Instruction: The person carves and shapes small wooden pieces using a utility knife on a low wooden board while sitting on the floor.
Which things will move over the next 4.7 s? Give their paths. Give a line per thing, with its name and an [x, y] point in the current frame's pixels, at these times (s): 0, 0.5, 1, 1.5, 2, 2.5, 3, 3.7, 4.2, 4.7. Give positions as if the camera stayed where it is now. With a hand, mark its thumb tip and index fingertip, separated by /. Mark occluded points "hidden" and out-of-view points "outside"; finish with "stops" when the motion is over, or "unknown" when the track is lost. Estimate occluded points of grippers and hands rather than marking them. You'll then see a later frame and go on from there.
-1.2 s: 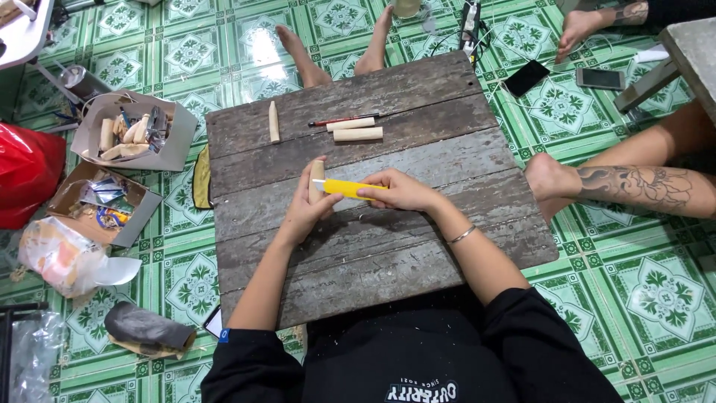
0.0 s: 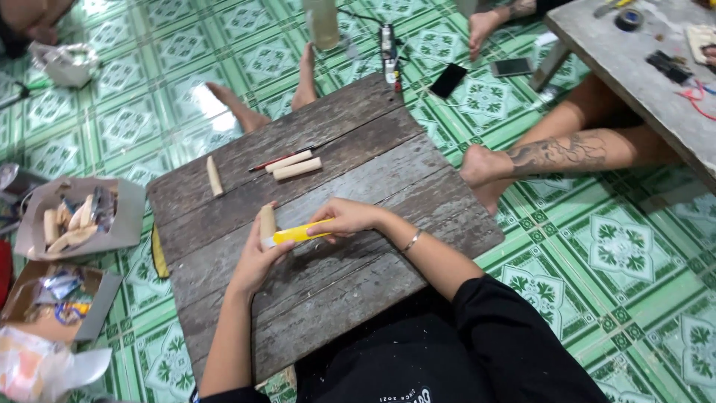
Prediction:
yellow utility knife: [298, 233] [416, 117] [480, 171] [474, 173] [451, 131] [296, 225] stops
pale wooden stick: [267, 224] [253, 227] [257, 227] [259, 227] [265, 222] [257, 220] [261, 224] stops
left hand: [293, 243]/[271, 201] [274, 231]/[261, 202] [274, 230]/[267, 205] [275, 230]/[269, 206] [287, 232]/[269, 197] [288, 237]/[259, 197] [289, 231]/[273, 203] stops
right hand: [312, 231]/[305, 234] [417, 151]/[428, 128] [481, 184]/[484, 173] [478, 188]/[480, 177] [453, 157]/[453, 140] [301, 230]/[306, 223] stops

